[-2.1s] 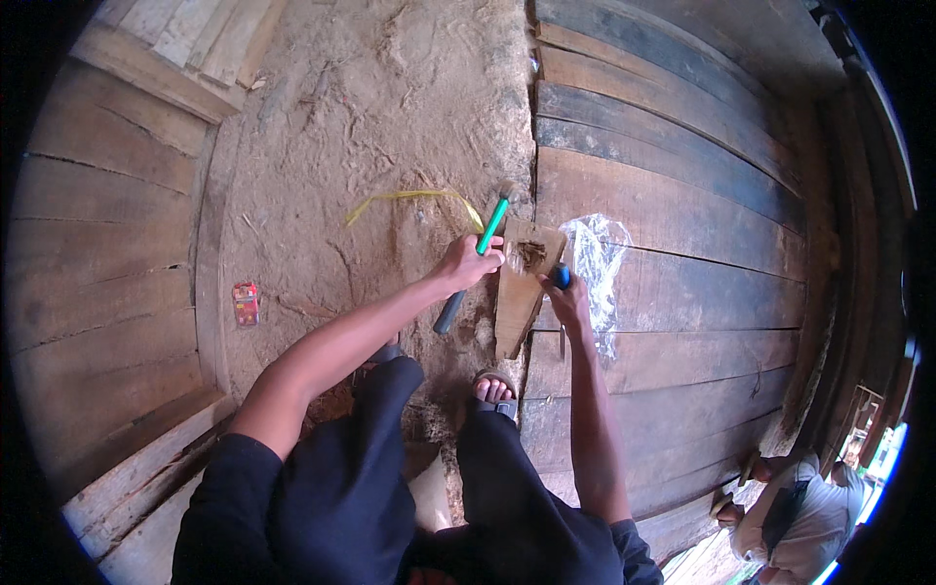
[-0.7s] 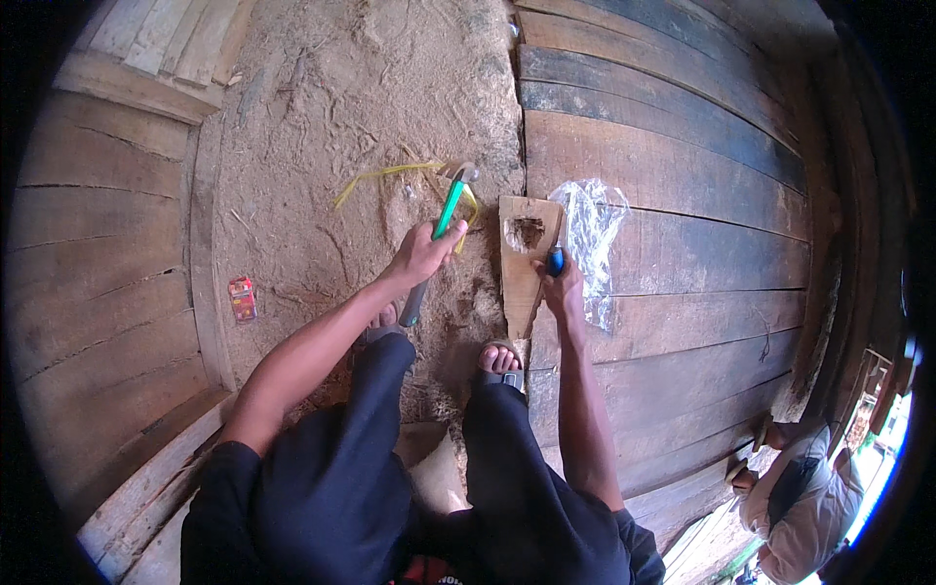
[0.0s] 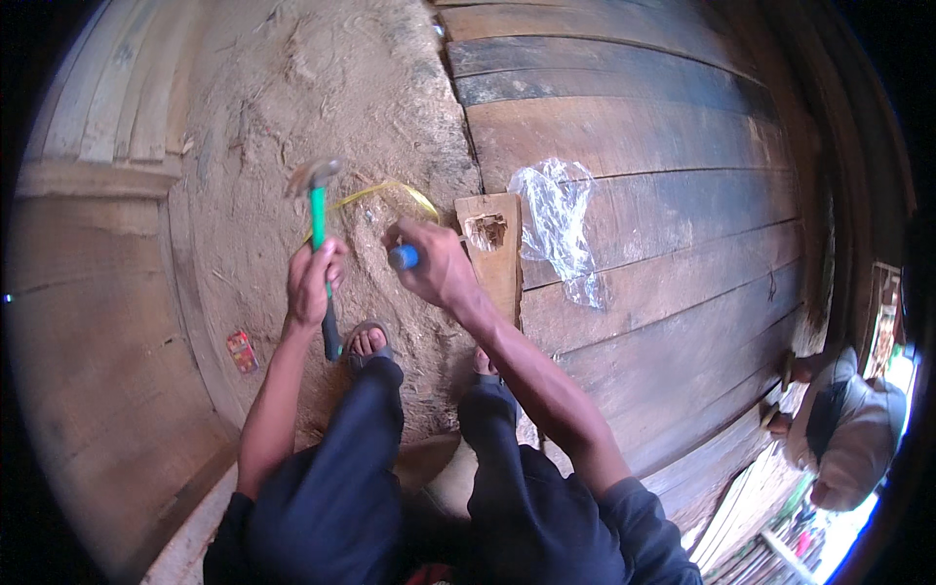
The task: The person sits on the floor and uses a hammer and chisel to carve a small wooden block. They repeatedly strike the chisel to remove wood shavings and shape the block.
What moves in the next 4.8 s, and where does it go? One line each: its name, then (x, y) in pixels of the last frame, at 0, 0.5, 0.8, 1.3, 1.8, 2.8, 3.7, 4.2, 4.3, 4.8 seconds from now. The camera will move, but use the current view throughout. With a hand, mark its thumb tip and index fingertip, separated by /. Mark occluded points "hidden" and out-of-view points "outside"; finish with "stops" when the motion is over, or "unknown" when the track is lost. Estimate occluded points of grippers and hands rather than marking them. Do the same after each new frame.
green-handled claw hammer: (319, 238) (291, 290) (340, 313) (371, 366) (378, 328) (367, 337) (385, 335) (387, 340) (385, 328) (385, 348)
blue-handled chisel: (409, 256) (418, 272) (435, 295) (450, 291) (454, 284) (448, 291) (467, 284) (466, 284) (465, 284) (479, 283)
left hand: (326, 240)/(341, 253) (294, 302)/(313, 289) (338, 339)/(350, 318) (373, 372)/(362, 356) (385, 346)/(359, 323) (373, 350)/(349, 320) (393, 355)/(367, 328) (396, 353)/(371, 329) (396, 350)/(368, 327) (398, 363)/(370, 335)
right hand: (401, 260)/(395, 242) (402, 284)/(399, 267) (416, 311)/(408, 284) (428, 285)/(427, 273) (433, 287)/(432, 268) (427, 284)/(425, 275) (443, 287)/(440, 267) (445, 288)/(441, 266) (445, 289)/(441, 266) (458, 276)/(453, 263)

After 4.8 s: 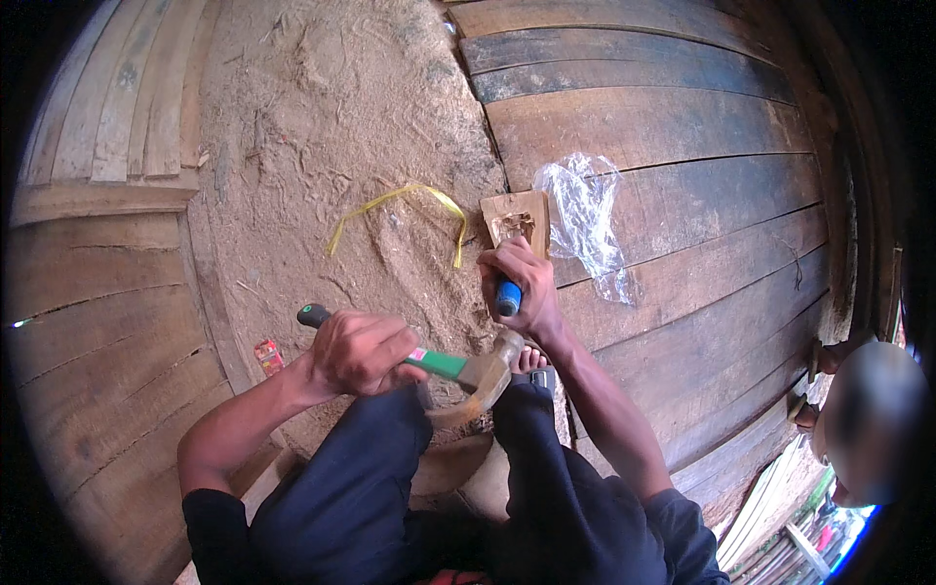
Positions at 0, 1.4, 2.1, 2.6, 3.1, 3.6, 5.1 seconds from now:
green-handled claw hammer: (418, 357) (433, 333) (433, 345) (435, 336) (440, 361) (434, 343) (433, 286)
blue-handled chisel: (510, 285) (519, 284) (514, 284) (522, 283) (521, 284) (512, 282) (510, 234)
left hand: (432, 371)/(402, 344) (447, 356)/(412, 331) (442, 359)/(414, 338) (444, 355)/(417, 337) (448, 370)/(423, 346) (443, 361)/(416, 341) (438, 305)/(411, 302)
right hand: (489, 278)/(484, 266) (497, 285)/(493, 262) (496, 287)/(491, 262) (500, 290)/(500, 264) (502, 278)/(500, 264) (491, 289)/(485, 259) (495, 240)/(498, 217)

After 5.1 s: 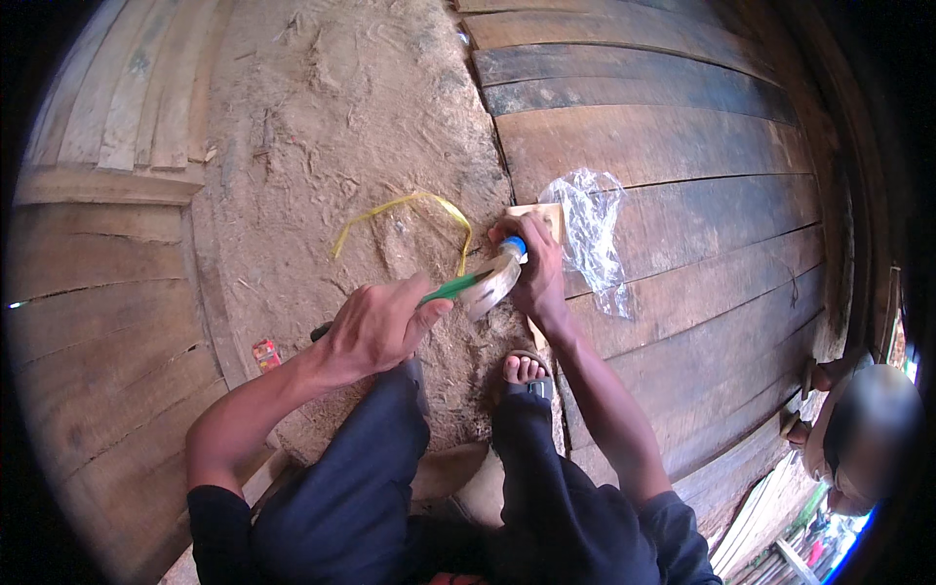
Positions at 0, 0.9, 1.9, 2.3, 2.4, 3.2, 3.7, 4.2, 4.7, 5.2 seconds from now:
green-handled claw hammer: (439, 294) (446, 299) (468, 293) (461, 249) (448, 238) (455, 233) (446, 251) (452, 270) (467, 272) (438, 264)
blue-handled chisel: (515, 246) (542, 248) (526, 243) (537, 230) (544, 229) (556, 229) (526, 242) (533, 235) (556, 237) (579, 234)
left hand: (444, 312)/(417, 309) (455, 314)/(432, 309) (471, 305)/(447, 306) (452, 260)/(438, 265) (444, 248)/(434, 250) (449, 248)/(431, 252) (449, 267)/(426, 272) (449, 285)/(438, 282) (470, 291)/(454, 273) (444, 276)/(432, 284)
right hand: (500, 250)/(504, 228) (504, 233)/(520, 225) (498, 227)/(513, 223) (516, 231)/(508, 217) (519, 226)/(513, 215) (527, 208)/(520, 205) (498, 237)/(502, 222) (511, 236)/(512, 215) (519, 227)/(518, 215) (548, 220)/(548, 219)

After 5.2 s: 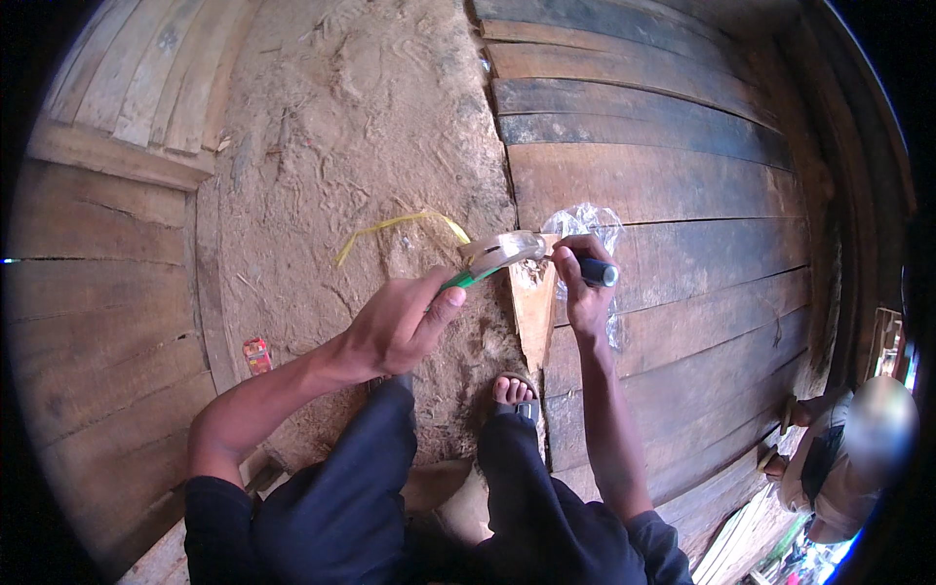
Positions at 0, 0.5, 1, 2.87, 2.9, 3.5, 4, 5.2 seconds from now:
green-handled claw hammer: (458, 282) (441, 337) (435, 326) (432, 377) (436, 374) (439, 345) (437, 360) (430, 357)
blue-handled chisel: (584, 268) (519, 294) (516, 306) stops
left hand: (464, 294)/(447, 300) (448, 346)/(436, 334) (445, 348)/(433, 327) (442, 374)/(424, 357) (442, 372)/(425, 355) (448, 362)/(426, 348) (443, 363)/(426, 346) (441, 360)/(418, 348)
right hand: (556, 251)/(556, 251) (497, 309)/(494, 290) (489, 310)/(501, 279) (484, 292)/(496, 294) (483, 293)/(495, 296) (484, 303)/(494, 297) (484, 299)/(497, 296) (494, 309)/(505, 301)

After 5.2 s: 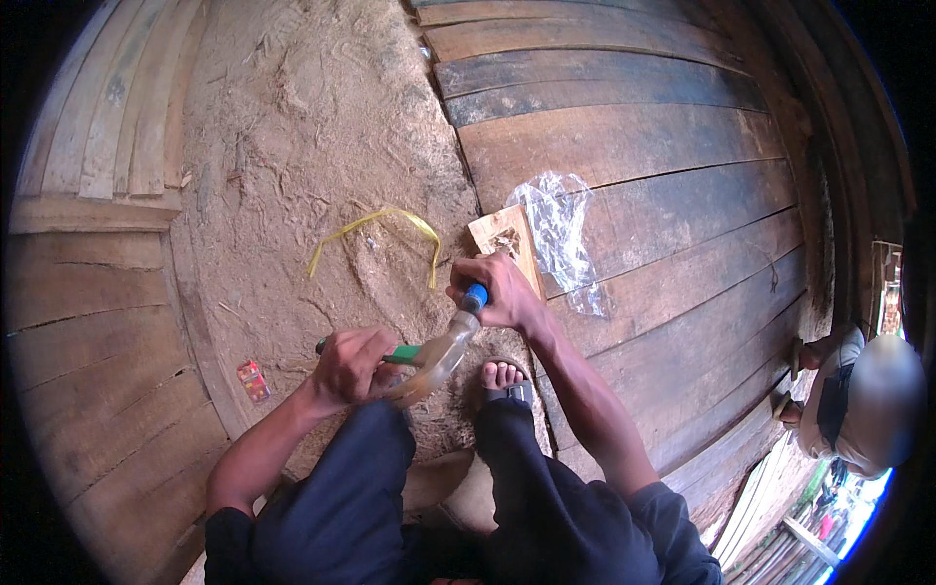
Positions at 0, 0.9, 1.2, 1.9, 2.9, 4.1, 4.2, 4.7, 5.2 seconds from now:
green-handled claw hammer: (398, 355) (408, 356) (402, 350) (385, 316) (379, 314) (367, 295) (369, 295) (348, 288) (316, 287)
blue-handled chisel: (478, 291) (478, 295) (481, 295) (505, 307) (535, 292) (528, 269) (527, 269) (502, 257) (437, 284)
tapered wooden block with carved hollow: (512, 256) (512, 256) (512, 256) (512, 256) (508, 259) (491, 254) (490, 254) (481, 257) (481, 257)
left hand: (408, 357)/(387, 348) (409, 360)/(388, 346) (403, 354)/(381, 341) (396, 324)/(378, 318) (384, 319)/(372, 321) (366, 304)/(359, 314) (366, 303)/(360, 312) (350, 295)/(346, 309) (325, 295)/(326, 301)
right hand: (460, 296)/(470, 287) (455, 300)/(464, 292) (456, 299)/(457, 282) (488, 311)/(491, 292) (512, 306)/(544, 278) (515, 276)/(521, 254) (513, 278)/(522, 256) (482, 257)/(477, 246) (422, 293)/(418, 274)

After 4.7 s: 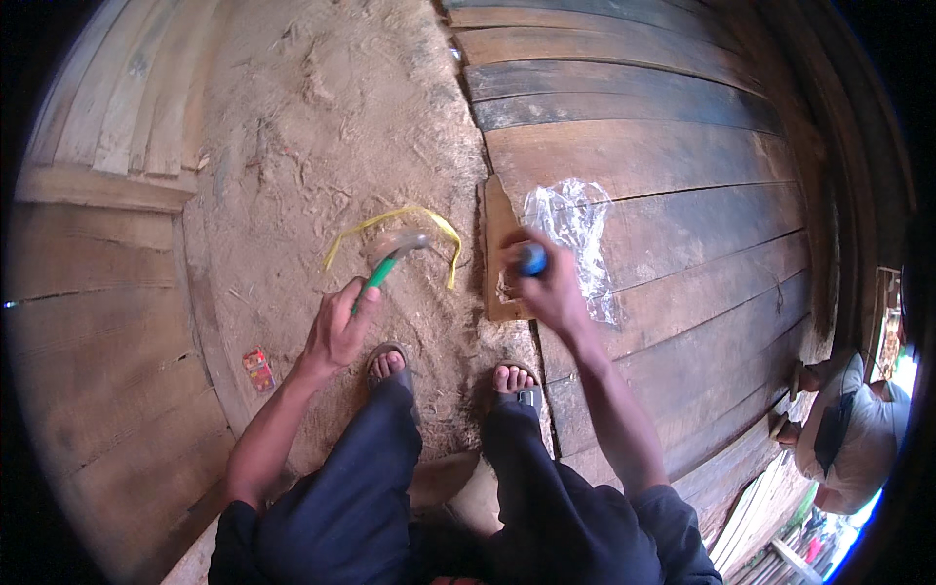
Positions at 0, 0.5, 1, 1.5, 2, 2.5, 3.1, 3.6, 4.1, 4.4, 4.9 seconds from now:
green-handled claw hammer: (373, 282) (338, 279) (346, 250) (383, 203) (397, 189) (404, 201) (404, 175) (424, 160) (438, 156) (437, 150) (429, 156)
blue-handled chisel: (529, 262) (462, 284) (507, 233) (509, 223) (513, 214) (520, 223) (508, 216) (520, 212) stops
left hand: (375, 289)/(368, 304) (348, 288)/(347, 293) (361, 251)/(351, 235) (398, 215)/(394, 190) (407, 191)/(404, 171) (413, 210)/(408, 187) (410, 189)/(403, 166) (426, 165)/(430, 151) (437, 158)/(435, 148) (437, 151)/(433, 137) (431, 160)/(428, 141)
right hand: (510, 261)/(506, 250) (447, 292)/(444, 273) (480, 234)/(484, 238) (481, 214)/(495, 228) (486, 210)/(494, 219) (491, 215)/(499, 227) (483, 208)/(491, 220) (495, 198)/(501, 209) (494, 205)/(499, 215) (495, 204)/(501, 212) (500, 200)/(504, 207)

